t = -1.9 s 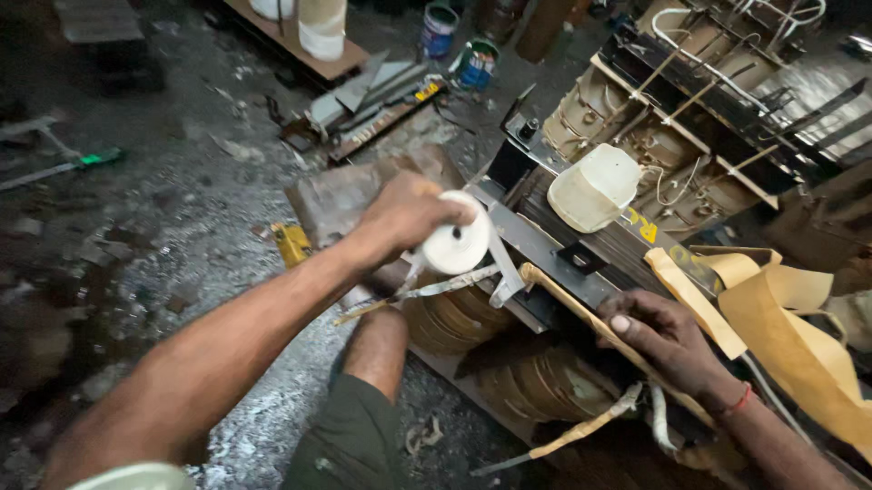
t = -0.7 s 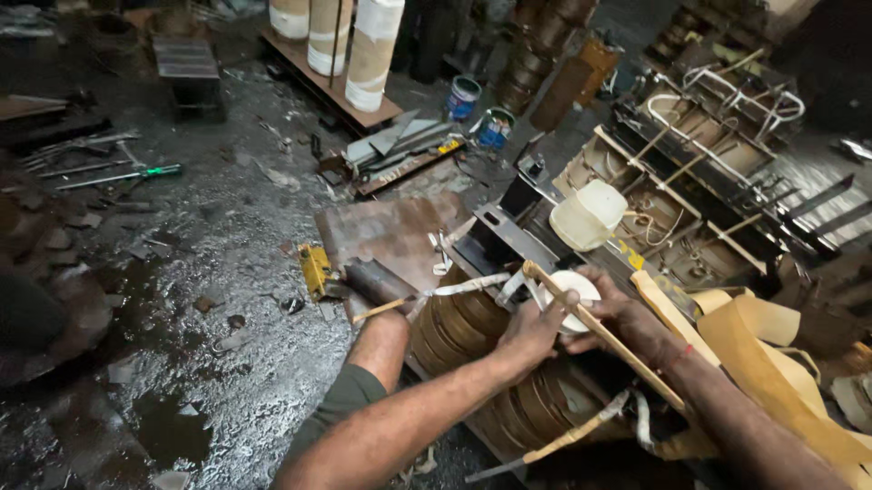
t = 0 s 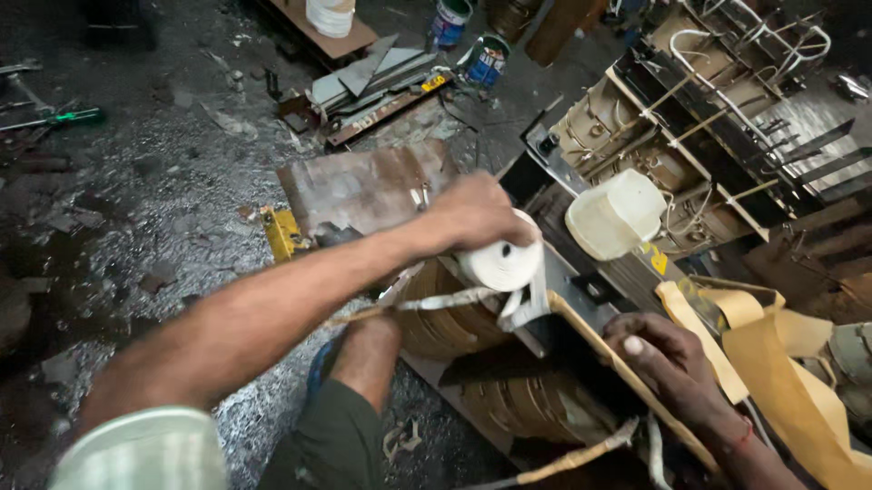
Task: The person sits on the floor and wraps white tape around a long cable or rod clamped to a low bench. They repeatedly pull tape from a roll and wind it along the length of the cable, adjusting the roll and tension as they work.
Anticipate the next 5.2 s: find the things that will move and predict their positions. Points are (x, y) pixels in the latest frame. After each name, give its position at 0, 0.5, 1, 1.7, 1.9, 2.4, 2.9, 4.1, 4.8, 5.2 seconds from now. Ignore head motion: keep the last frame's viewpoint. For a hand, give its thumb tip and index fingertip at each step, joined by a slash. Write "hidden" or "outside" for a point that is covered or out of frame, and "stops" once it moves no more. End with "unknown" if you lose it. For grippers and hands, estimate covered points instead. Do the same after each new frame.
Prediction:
white tape roll: (505, 250) (578, 275) (565, 313) (521, 224) (557, 240) (573, 315) (494, 393) (525, 336) (567, 245) (547, 283)
left hand: (522, 238)/(489, 238) (578, 226)/(555, 223) (574, 318)/(572, 333) (547, 212)/(529, 200) (582, 245)/(562, 219) (650, 283)/(608, 258) (504, 408)/(503, 335) (555, 281)/(548, 226) (572, 226)/(575, 219) (587, 284)/(589, 279)
right hand: (627, 334)/(614, 327) (570, 293)/(579, 234) (598, 325)/(567, 288) (567, 412)/(580, 415) (594, 337)/(583, 331) (569, 320)/(592, 290) (490, 420)/(491, 370) (531, 347)/(544, 315) (540, 368)/(524, 325) (578, 301)/(563, 267)

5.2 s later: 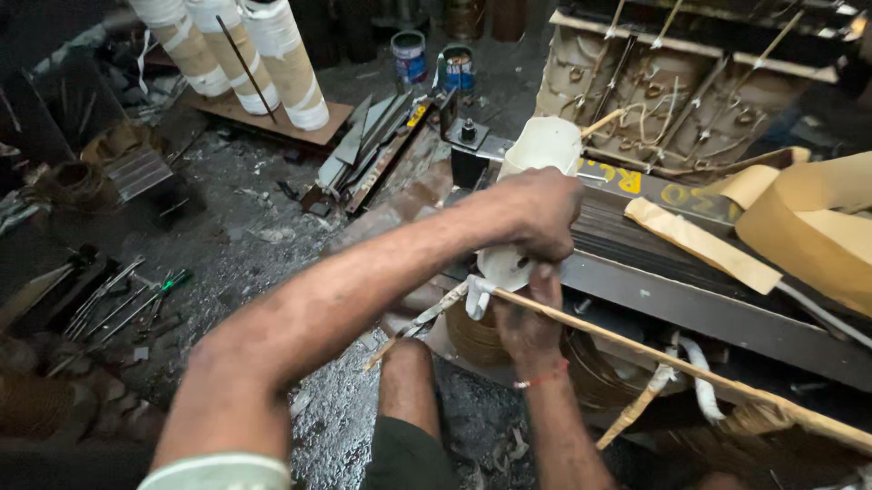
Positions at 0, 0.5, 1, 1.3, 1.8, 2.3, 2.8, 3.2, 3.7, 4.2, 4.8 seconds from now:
white tape roll: (507, 261) (491, 390) (493, 266) (508, 268) (518, 337) (477, 392) (542, 279) (519, 329) (491, 440) (525, 286) (518, 382)
left hand: (544, 247)/(550, 238) (505, 414)/(471, 339) (494, 259)/(489, 254) (553, 232)/(564, 218) (516, 252)/(499, 222) (479, 397)/(485, 354) (559, 265)/(566, 250) (590, 263)/(576, 255) (501, 450)/(485, 384) (568, 260)/(572, 247) (517, 332)/(489, 304)
right hand: (542, 267)/(521, 236) (500, 392)/(497, 337) (491, 396)/(475, 345) (550, 301)/(533, 285) (520, 343)/(516, 312) (505, 473)/(485, 400) (548, 331)/(537, 309) (546, 333)/(558, 292) (501, 473)/(478, 395) (552, 326)/(539, 302) (534, 387)/(510, 375)

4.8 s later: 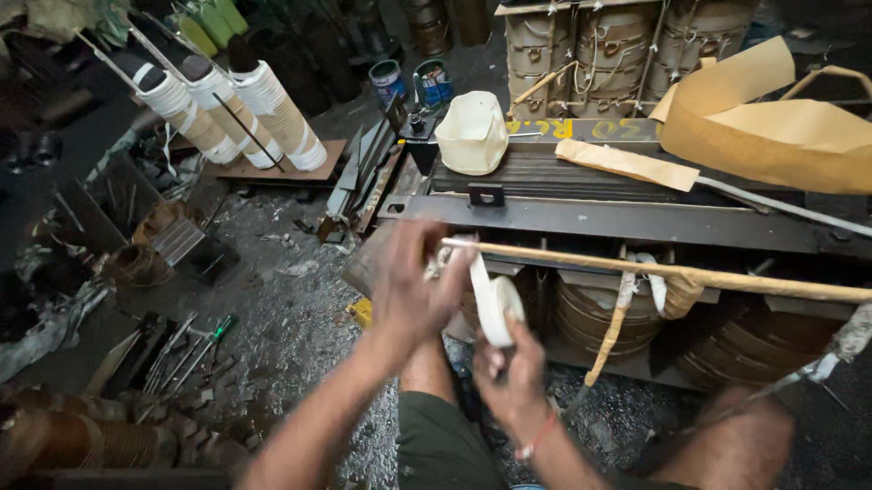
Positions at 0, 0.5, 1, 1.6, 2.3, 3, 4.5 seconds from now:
white tape roll: (500, 310) (498, 340) (499, 404) (558, 199) (511, 341) (572, 192) (580, 221)
left hand: (473, 251)/(446, 233) (497, 319)/(508, 302) (493, 318)/(532, 348) (514, 211)/(561, 208) (518, 348)/(549, 331) (513, 227)/(558, 223) (532, 231)/(576, 229)
right hand: (513, 310)/(493, 307) (481, 383)/(543, 329) (507, 407)/(521, 355) (543, 155)/(559, 141) (473, 335)/(511, 283) (543, 164)/(565, 166) (545, 199)/(570, 192)

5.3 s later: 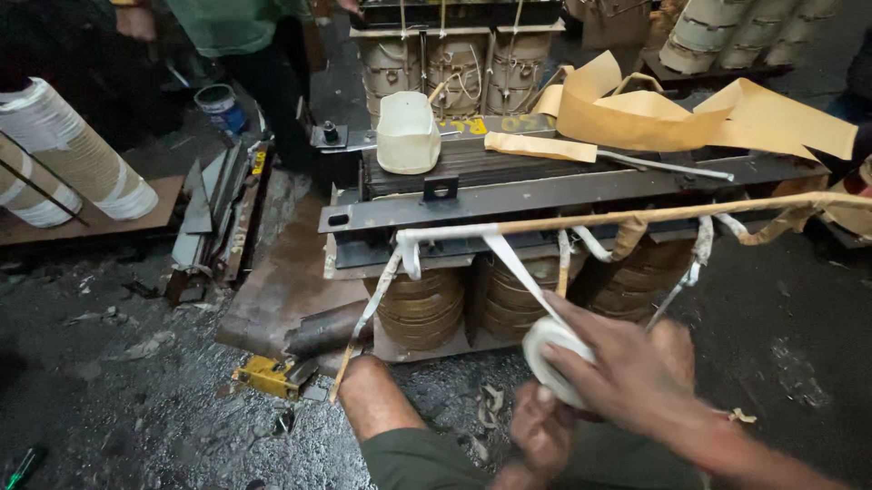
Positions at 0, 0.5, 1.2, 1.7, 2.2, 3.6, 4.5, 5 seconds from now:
white tape roll: (560, 361) (512, 224) (569, 356) (521, 216) (525, 325) (579, 352) (546, 278) (643, 373)
left hand: (528, 373)/(544, 350) (478, 224)/(513, 210) (546, 394)/(573, 379) (477, 220)/(513, 202) (522, 340)/(535, 318) (570, 376)/(591, 349) (533, 291)/(531, 264) (573, 374)/(588, 345)
right hand: (554, 350)/(545, 286) (481, 216)/(492, 186) (570, 351)/(567, 294) (497, 196)/(502, 176) (516, 303)/(537, 243) (571, 335)/(569, 277) (524, 166)/(543, 138) (650, 368)/(638, 321)

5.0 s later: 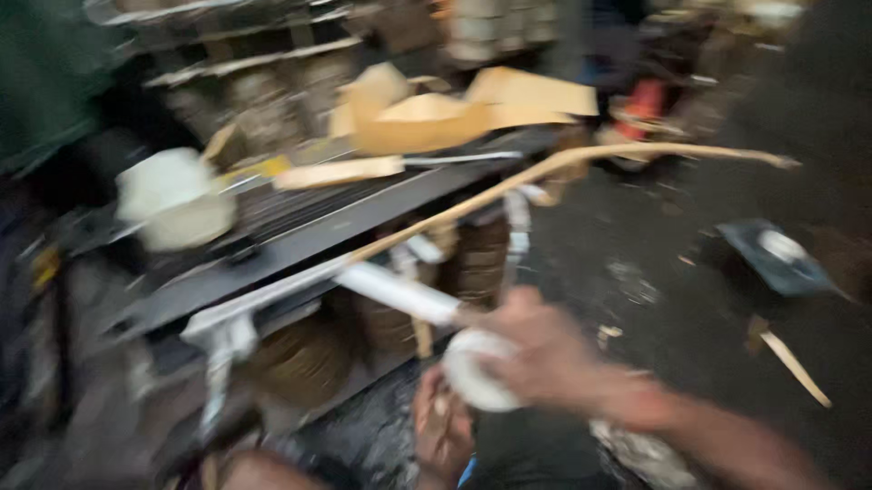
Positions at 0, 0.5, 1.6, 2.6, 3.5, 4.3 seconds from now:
white tape roll: (484, 369) (344, 268) (350, 254) (469, 386) (435, 331) (365, 245)
left hand: (432, 395)/(440, 354) (306, 290)/(316, 256) (314, 271)/(331, 249) (457, 383)/(475, 354) (422, 327)/(417, 301) (329, 269)/(343, 241)
right hand: (487, 361)/(463, 319) (299, 274)/(289, 238) (310, 255)/(311, 239) (462, 370)/(433, 324) (353, 255)/(366, 213) (332, 248)/(318, 210)

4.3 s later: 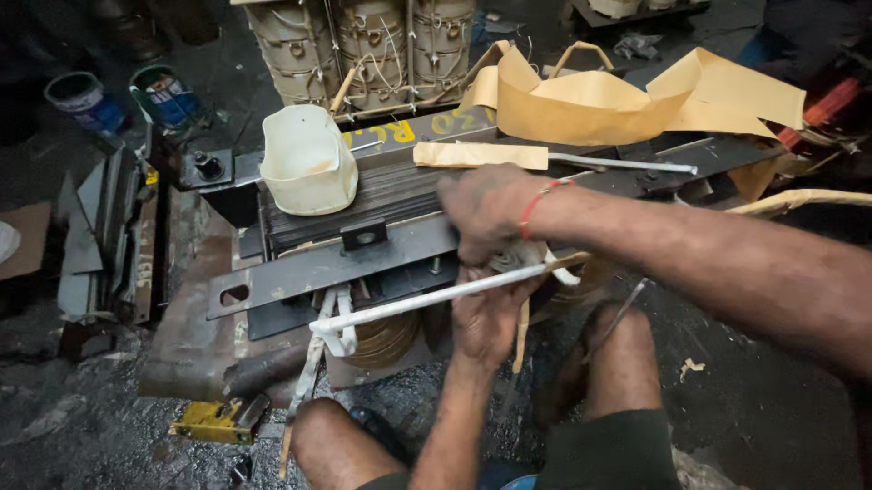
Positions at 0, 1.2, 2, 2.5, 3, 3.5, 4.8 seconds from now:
white tape roll: (515, 259) (523, 245) (589, 382) (535, 240) (560, 305) (695, 431) (698, 387)
left hand: (471, 278)/(487, 243) (489, 272)/(496, 252) (589, 407)/(588, 367) (497, 285)/(502, 251) (563, 322)/(542, 269) (568, 401)/(586, 375) (552, 377)/(551, 332)
right hand: (478, 253)/(468, 200) (485, 216)/(489, 196) (600, 405)/(608, 345) (503, 212)/(496, 172) (526, 228)/(554, 195) (673, 401)/(672, 345) (677, 363)/(668, 315)

